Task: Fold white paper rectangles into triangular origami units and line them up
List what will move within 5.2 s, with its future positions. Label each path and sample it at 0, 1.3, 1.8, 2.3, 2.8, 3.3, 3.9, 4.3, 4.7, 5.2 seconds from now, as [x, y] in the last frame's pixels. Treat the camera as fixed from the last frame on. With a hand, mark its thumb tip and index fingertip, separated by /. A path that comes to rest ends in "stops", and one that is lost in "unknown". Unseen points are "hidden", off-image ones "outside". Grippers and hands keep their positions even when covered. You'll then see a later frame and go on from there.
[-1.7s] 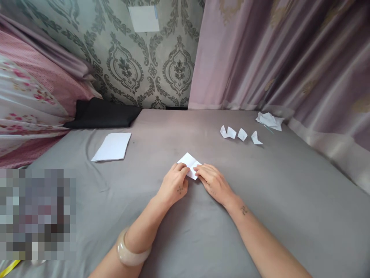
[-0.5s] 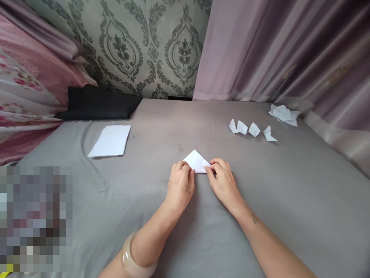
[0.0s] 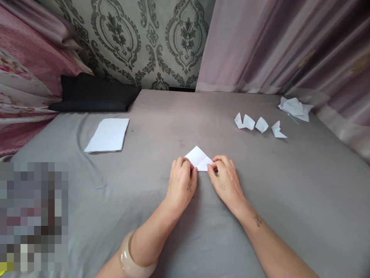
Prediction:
white folded origami paper: [198, 159] [198, 159] [198, 159] [200, 159] [199, 160] [199, 162] [205, 166] [208, 167] stops
left hand: [194, 169]/[195, 171] [191, 168]/[192, 168] [191, 167]/[202, 165] [192, 168]/[201, 164] [192, 168]/[187, 151] [189, 163]/[189, 160] [196, 183]/[203, 174] [206, 180]/[208, 180] [209, 178]/[210, 181] [206, 170]/[203, 174]
right hand: [210, 165]/[210, 170] [209, 164]/[209, 168] [211, 165]/[214, 169] [196, 183]/[192, 172] [201, 180]/[204, 169] [205, 174]/[202, 170] [218, 176]/[206, 175] [222, 181]/[209, 179] [226, 182]/[211, 182] [228, 183]/[212, 182]

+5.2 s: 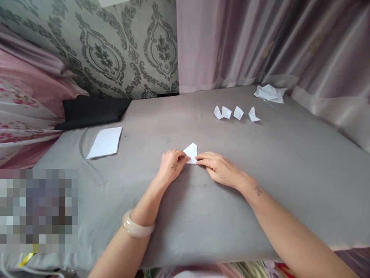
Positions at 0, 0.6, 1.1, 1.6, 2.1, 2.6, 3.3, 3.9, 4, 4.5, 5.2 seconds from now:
left hand: [189, 158]/[188, 162] [189, 157]/[187, 161] [187, 156]/[186, 160] [186, 156]/[185, 160] [185, 156]/[184, 159] [183, 155]/[185, 155] [202, 182]/[195, 163] [177, 168]/[175, 159] [175, 161]/[176, 164] [179, 160]/[178, 156] [184, 162]/[188, 162]
right hand: [208, 165]/[194, 166] [210, 164]/[193, 161] [208, 165]/[193, 165] [206, 165]/[193, 165] [199, 163]/[194, 169] [201, 161]/[195, 168] [200, 162]/[188, 161] [200, 163]/[188, 159] [200, 165]/[188, 161] [195, 169]/[189, 166] [196, 161]/[189, 161]

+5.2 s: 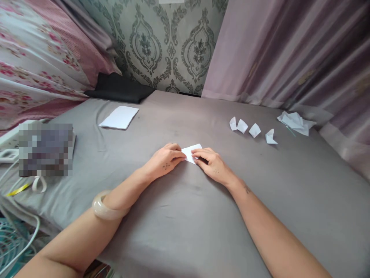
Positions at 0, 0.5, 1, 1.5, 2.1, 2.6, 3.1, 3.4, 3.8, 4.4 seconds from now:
left hand: [184, 158]/[188, 160] [183, 154]/[187, 156] [191, 160]/[190, 161] [190, 157]/[190, 151] [190, 158]/[190, 148] [187, 153]/[189, 147] [188, 151]/[189, 152] [188, 150]/[187, 153] [183, 151]/[187, 155] [173, 155]/[177, 159]
right hand: [196, 160]/[190, 159] [198, 158]/[193, 154] [195, 159]/[192, 159] [199, 155]/[198, 146] [200, 156]/[197, 149] [200, 155]/[198, 156] [193, 154]/[191, 153] [194, 153]/[192, 156] [198, 158]/[191, 158] [203, 162]/[194, 163]

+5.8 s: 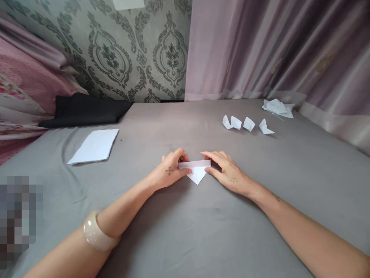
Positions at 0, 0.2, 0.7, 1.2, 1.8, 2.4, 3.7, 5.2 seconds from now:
left hand: [190, 168]/[188, 164] [192, 170]/[193, 165] [195, 174]/[188, 177] [190, 170]/[186, 172] [189, 172]/[188, 174] [187, 167]/[181, 174] [187, 168]/[180, 173] [182, 185]/[182, 190]
right hand: [208, 168]/[200, 154] [206, 171]/[200, 161] [210, 174]/[207, 176] [217, 170]/[212, 175] [212, 175]/[211, 180] [210, 169]/[215, 178] [210, 170]/[216, 178] [214, 183]/[211, 178]

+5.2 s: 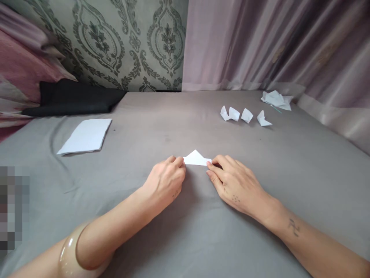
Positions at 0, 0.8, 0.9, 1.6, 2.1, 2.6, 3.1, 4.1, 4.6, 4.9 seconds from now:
white folded origami paper: [196, 159] [200, 162] [203, 158] [209, 159] [214, 169] [211, 179] [215, 179] [213, 177] [216, 180] [215, 186]
left hand: [178, 175]/[179, 180] [196, 165]/[193, 160] [197, 159]/[192, 146] [207, 162]/[207, 158] [214, 170]/[219, 167] [215, 169]/[210, 166] [211, 166]/[215, 162] [207, 160]/[209, 161] [208, 159]/[211, 165] [215, 164]/[215, 171]
right hand: [210, 173]/[207, 169] [207, 169]/[202, 165] [205, 169]/[202, 166] [221, 167]/[218, 165] [218, 170]/[212, 167] [214, 169]/[210, 170] [220, 168]/[211, 166] [227, 178]/[208, 172] [230, 176]/[218, 173] [217, 170]/[211, 179]

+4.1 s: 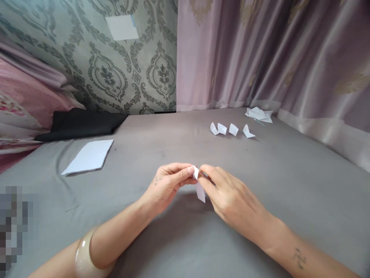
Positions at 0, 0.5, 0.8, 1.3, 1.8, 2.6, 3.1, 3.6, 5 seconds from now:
white folded origami paper: [199, 184] [200, 185] [200, 191] [198, 192] [197, 191] [198, 194] [198, 196] [199, 201] [211, 188]
left hand: [193, 169]/[196, 170] [193, 168]/[196, 173] [198, 171]/[200, 178] [196, 171]/[196, 178] [195, 171]/[196, 174] [197, 173]/[196, 174] [198, 174]/[194, 171] [198, 175]/[193, 184] [195, 182]/[204, 178]
right hand: [211, 184]/[196, 180] [211, 181]/[201, 178] [201, 177]/[197, 185] [202, 180]/[198, 176] [200, 179]/[194, 172] [200, 178]/[198, 171] [199, 176]/[196, 175] [195, 178]/[196, 186] [201, 184]/[208, 188]

